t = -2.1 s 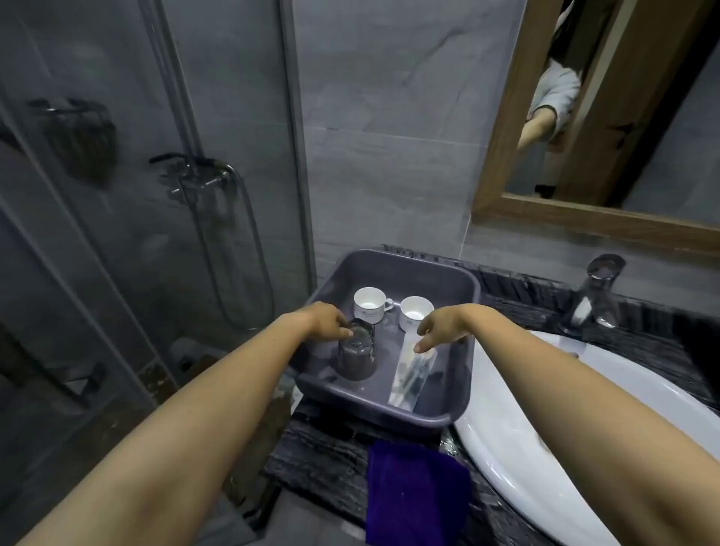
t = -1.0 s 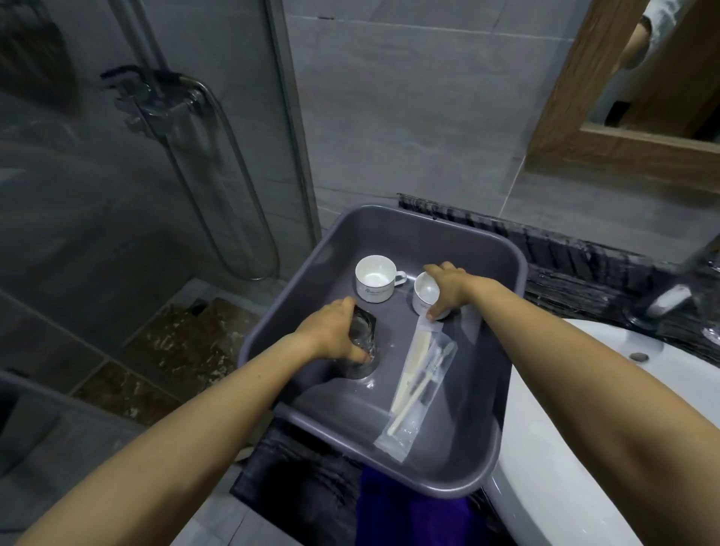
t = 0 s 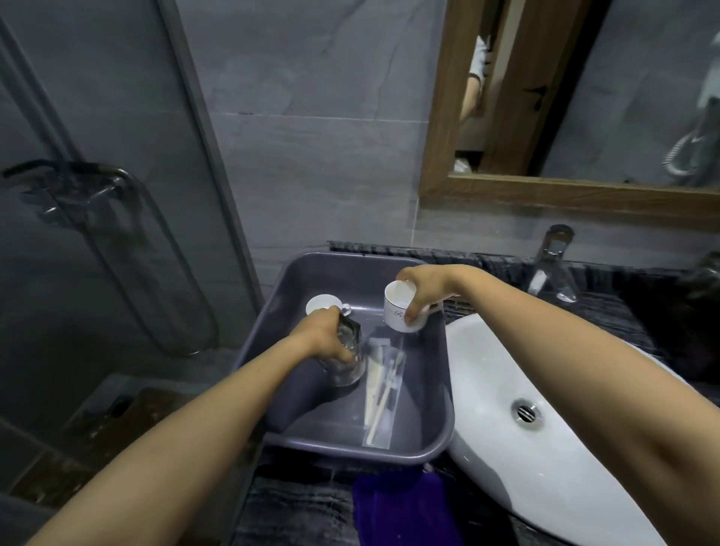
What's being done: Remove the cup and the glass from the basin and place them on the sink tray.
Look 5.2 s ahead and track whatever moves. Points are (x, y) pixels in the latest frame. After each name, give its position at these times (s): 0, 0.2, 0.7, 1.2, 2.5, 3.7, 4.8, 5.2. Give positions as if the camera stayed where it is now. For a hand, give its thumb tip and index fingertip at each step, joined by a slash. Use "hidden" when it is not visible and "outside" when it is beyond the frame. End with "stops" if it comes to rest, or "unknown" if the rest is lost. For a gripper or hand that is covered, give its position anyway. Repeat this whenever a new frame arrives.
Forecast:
clear faceted glass: (344, 352) (365, 333) (498, 287) (699, 313) outside outside stops
white cup with handle: (403, 306) (429, 297) (597, 297) outside outside outside outside outside
left hand: (354, 362)/(341, 327) (372, 342)/(363, 307) (510, 296)/(498, 259) outside/(710, 269) outside outside outside outside
right hand: (407, 322)/(400, 292) (434, 315)/(427, 284) (603, 315)/(585, 276) outside outside outside outside outside

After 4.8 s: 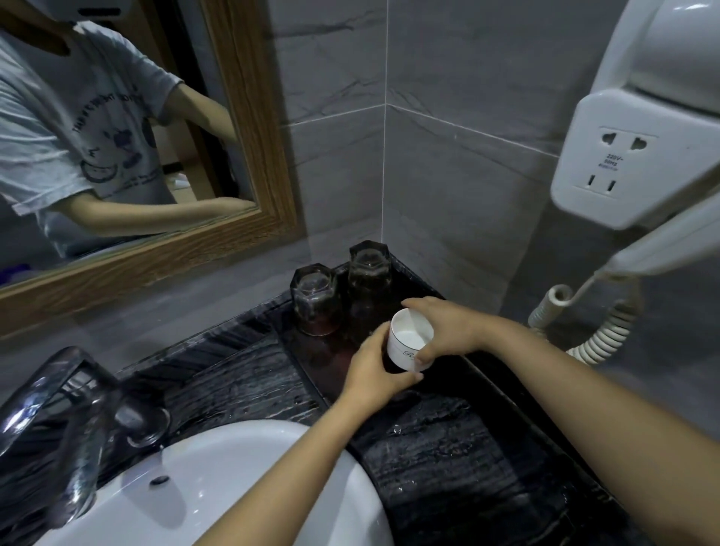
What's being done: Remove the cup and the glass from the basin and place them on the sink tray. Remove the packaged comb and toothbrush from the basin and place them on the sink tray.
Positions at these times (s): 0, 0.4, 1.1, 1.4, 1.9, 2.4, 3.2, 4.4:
white cup with handle: (411, 340) (399, 328) (407, 313) stops
left hand: (422, 377)/(398, 324) (417, 350)/(388, 310) (431, 333)/(387, 306) (424, 329)/(388, 303) (425, 329)/(390, 302) (381, 347)/(358, 323) outside outside
right hand: (412, 361)/(401, 297) (394, 339)/(403, 290) (434, 313)/(422, 307) (439, 322)/(425, 300) (446, 328)/(438, 295) (437, 384)/(448, 371) outside outside

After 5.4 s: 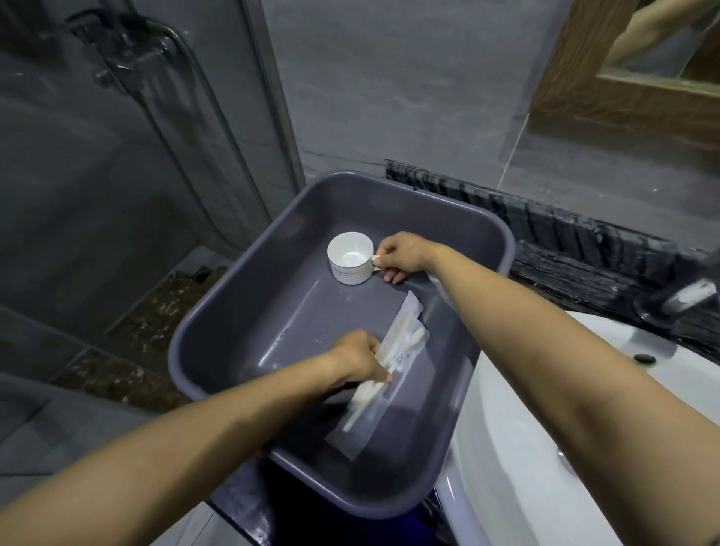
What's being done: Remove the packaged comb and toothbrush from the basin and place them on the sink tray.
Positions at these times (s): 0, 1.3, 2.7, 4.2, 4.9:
white cup with handle: (351, 258) (509, 187) outside outside outside
packaged comb: (386, 351) (404, 287) outside outside outside
packaged toothbrush: (381, 388) (406, 329) outside outside outside
left hand: (393, 379)/(383, 365) (418, 314)/(426, 306) outside outside outside
right hand: (375, 263)/(380, 267) (550, 211)/(546, 227) outside outside outside

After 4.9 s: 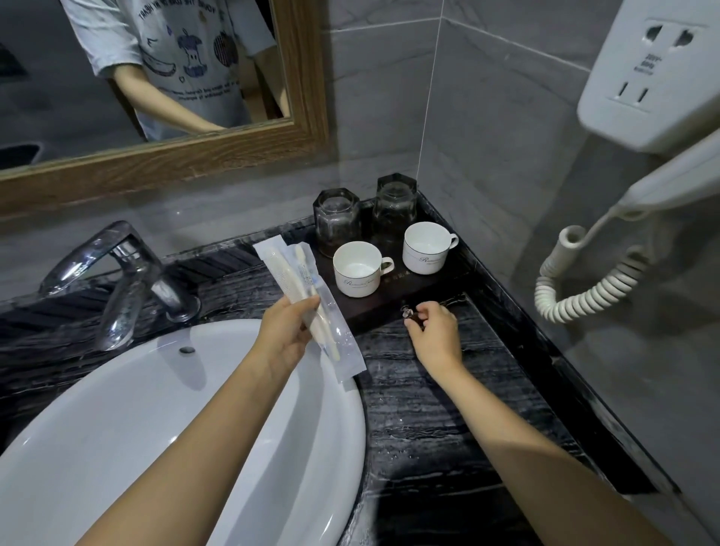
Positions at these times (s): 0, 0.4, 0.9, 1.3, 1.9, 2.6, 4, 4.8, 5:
packaged comb: (289, 286) (294, 317) (295, 336) (319, 363) (339, 379) (362, 385) (347, 343) (376, 341) (406, 341)
packaged toothbrush: (325, 312) (330, 342) (326, 362) (351, 386) (374, 403) (424, 384) (445, 306) stops
dark tray drawer with knob: (403, 307) (399, 308) (412, 335) (430, 358) (448, 376) (456, 379) stops
left hand: (319, 300)/(320, 287) (323, 328)/(322, 317) (323, 349)/(322, 340) (344, 368)/(344, 357) (369, 380)/(366, 368) (367, 369)/(378, 364) (354, 342)/(365, 338) (380, 336)/(389, 336) (406, 335)/(417, 333)
right hand: (409, 319)/(418, 310) (403, 308)/(412, 313) (414, 333)/(426, 342) (429, 352)/(439, 361) (447, 368)/(463, 366) (426, 379)/(431, 393) (434, 324)/(444, 307) (415, 339)/(416, 321) (418, 360)/(421, 349)

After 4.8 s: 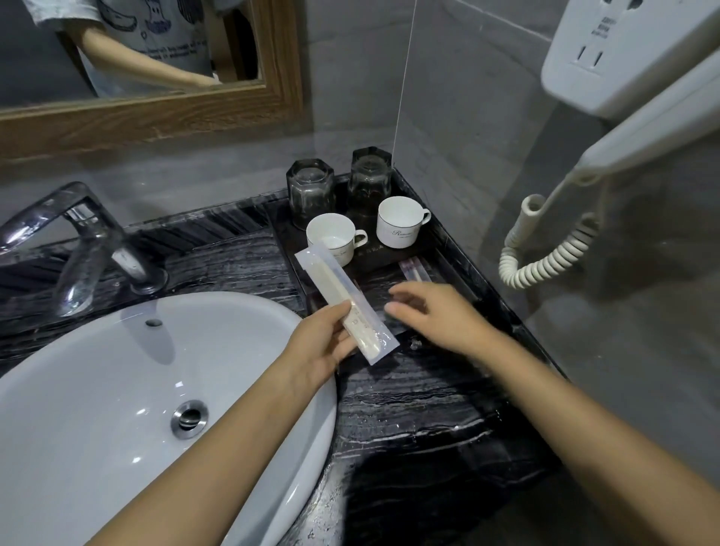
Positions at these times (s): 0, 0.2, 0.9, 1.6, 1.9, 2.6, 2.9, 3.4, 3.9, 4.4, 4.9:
packaged comb: (347, 304) (375, 304) (402, 301) (386, 301) (389, 300) (389, 300) (389, 300) hidden hidden hidden hidden
dark tray drawer with knob: (409, 338) (409, 338) (409, 338) (409, 338) (409, 338) (413, 334) (396, 307) (379, 280) stops
left hand: (352, 305)/(360, 305) (377, 303)/(388, 301) (339, 312)/(324, 281) (342, 317)/(326, 283) (343, 319)/(328, 284) (340, 311)/(320, 279) (339, 312)/(320, 278) (340, 314)/(320, 278) (340, 322)/(321, 280) (288, 361)/(275, 341) (77, 540)/(94, 492)
right hand: (386, 307)/(388, 292) (388, 327)/(392, 317) (413, 304)/(417, 304) (408, 310)/(413, 308) (415, 294)/(411, 299) (409, 335)/(415, 335) (396, 311)/(402, 312) (378, 285)/(388, 287) (371, 300)/(390, 283) (339, 366)/(369, 344) (138, 526)/(204, 455)

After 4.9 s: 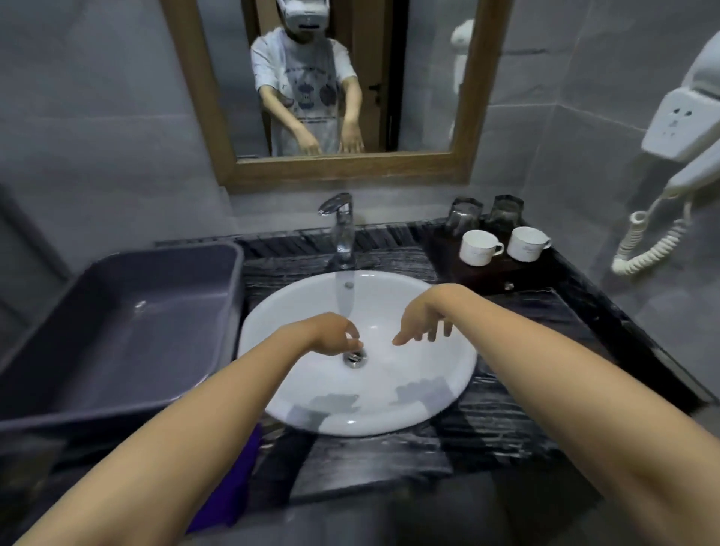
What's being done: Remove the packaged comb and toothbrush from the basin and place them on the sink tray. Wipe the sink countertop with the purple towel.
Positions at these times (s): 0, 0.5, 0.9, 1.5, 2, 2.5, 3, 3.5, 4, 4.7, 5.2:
purple towel: (233, 484) (233, 484) (224, 468) (234, 466) (281, 395) (410, 388) (554, 405) (590, 429) (563, 434) (559, 444) (571, 409)
left hand: (362, 343)/(355, 336) (210, 442)/(219, 426) (190, 498)/(189, 445) (187, 473)/(183, 454) (230, 400)/(226, 389) (380, 373)/(398, 334) (558, 371)/(564, 364) (588, 432)/(581, 417) (555, 407)/(555, 404) (494, 359)/(477, 327) (489, 350)/(471, 323)
right hand: (392, 344)/(411, 335) (243, 433)/(267, 422) (211, 487)/(224, 447) (228, 453)/(226, 443) (275, 371)/(284, 385) (402, 373)/(399, 340) (600, 428)/(604, 419) (663, 431)/(656, 414) (625, 413)/(621, 402) (547, 428)/(556, 392) (554, 373)/(579, 355)

